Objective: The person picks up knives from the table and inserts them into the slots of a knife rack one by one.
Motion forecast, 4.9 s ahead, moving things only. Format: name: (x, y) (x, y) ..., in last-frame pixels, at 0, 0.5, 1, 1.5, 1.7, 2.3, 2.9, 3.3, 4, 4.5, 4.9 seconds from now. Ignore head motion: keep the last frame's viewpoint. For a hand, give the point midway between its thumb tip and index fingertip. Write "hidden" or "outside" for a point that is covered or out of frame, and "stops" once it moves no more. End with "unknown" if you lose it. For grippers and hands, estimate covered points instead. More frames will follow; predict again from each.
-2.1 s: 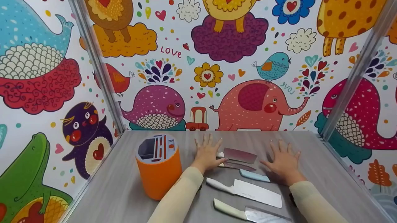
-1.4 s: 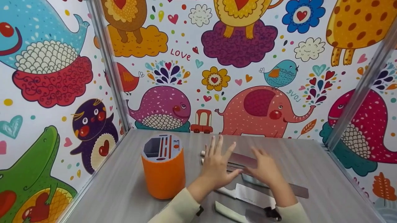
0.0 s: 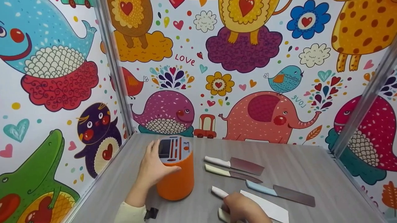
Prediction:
cream-handled cleaver: (225, 216) (224, 215) (222, 213) (225, 195) (238, 194) (243, 187) (240, 186) (235, 186) (234, 185) stops
left hand: (170, 154) (167, 155) (167, 154) (167, 154) (167, 154) (167, 155) (181, 161) (210, 172) (238, 176) stops
right hand: (234, 220) (231, 221) (229, 218) (226, 199) (231, 190) (243, 174) (240, 172) (238, 173) (234, 173) stops

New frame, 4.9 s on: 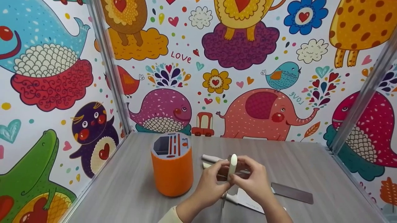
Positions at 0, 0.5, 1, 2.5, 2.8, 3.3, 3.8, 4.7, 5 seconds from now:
orange cylindrical knife rack: (172, 167) (172, 167) (172, 167) (179, 176) (178, 172) (175, 167) stops
cream-handled cleaver: (230, 182) (224, 179) (212, 169) (186, 137) (178, 127) (164, 112) (162, 108) (166, 118) (166, 120)
left hand: (236, 174) (230, 171) (217, 160) (187, 130) (177, 119) (161, 104) (161, 99) (166, 112) (167, 116)
right hand: (229, 171) (229, 167) (232, 149) (185, 171) stops

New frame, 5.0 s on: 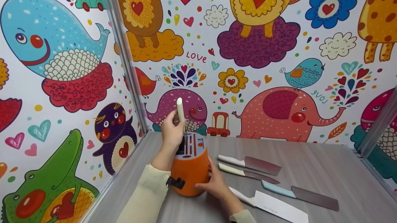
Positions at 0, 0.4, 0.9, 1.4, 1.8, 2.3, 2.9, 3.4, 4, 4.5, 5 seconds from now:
cream-handled cleaver: (182, 121) (183, 123) (184, 127) stops
all-white cleaver: (269, 203) (269, 203) (269, 203) (269, 203) (269, 203) (269, 203) (269, 203) (269, 203) (269, 203) (269, 203) (276, 206)
left hand: (183, 116) (183, 120) (184, 125) (186, 128) (186, 128) (178, 133) (175, 153) (180, 156) stops
right hand: (201, 171) (200, 172) (200, 171) (201, 172) (201, 171) (201, 172) (200, 170) (200, 171) (213, 174) (232, 191) (232, 195)

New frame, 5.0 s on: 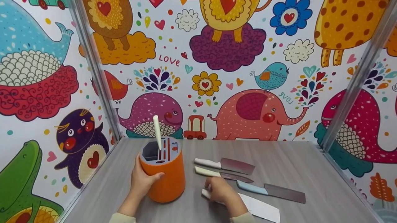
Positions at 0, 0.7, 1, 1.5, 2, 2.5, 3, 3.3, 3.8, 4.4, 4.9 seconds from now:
all-white cleaver: (249, 205) (250, 206) (249, 204) (226, 191) (220, 183) (209, 182) (201, 183) (196, 185) (188, 190) (184, 190) (176, 188)
left hand: (153, 162) (154, 163) (153, 162) (153, 163) (153, 163) (145, 159) (147, 157) (162, 163) (183, 174) (184, 173) (181, 172)
right hand: (209, 197) (217, 201) (215, 196) (209, 178) (212, 166) (204, 165) (197, 165) (192, 168) (183, 173) (179, 173) (178, 173)

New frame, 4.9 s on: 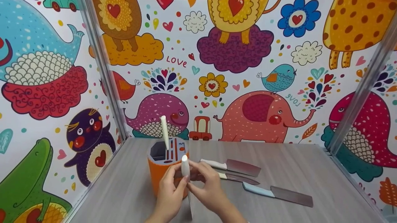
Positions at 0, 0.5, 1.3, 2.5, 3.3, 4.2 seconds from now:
orange cylindrical knife rack: (165, 168) (165, 168) (174, 168) (171, 172) (175, 172) (179, 171)
all-white cleaver: (187, 187) (184, 186) (174, 179) (160, 129) (165, 122) (171, 127)
left hand: (188, 172) (183, 170) (169, 165) (149, 117) (157, 110) (168, 122)
right hand: (185, 173) (199, 160) (184, 176) stops

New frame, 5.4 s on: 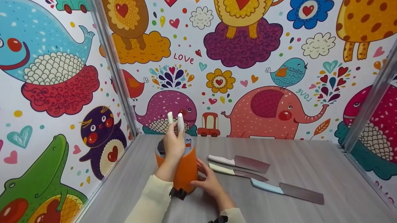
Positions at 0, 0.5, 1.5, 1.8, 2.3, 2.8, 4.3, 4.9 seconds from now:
orange cylindrical knife rack: (184, 168) (185, 167) (186, 167) (178, 167) stops
left hand: (180, 128) (182, 127) (177, 135) (166, 153) (166, 162) stops
right hand: (193, 172) (193, 172) (193, 173) (193, 173) (193, 172) (192, 174) (263, 189) (266, 189)

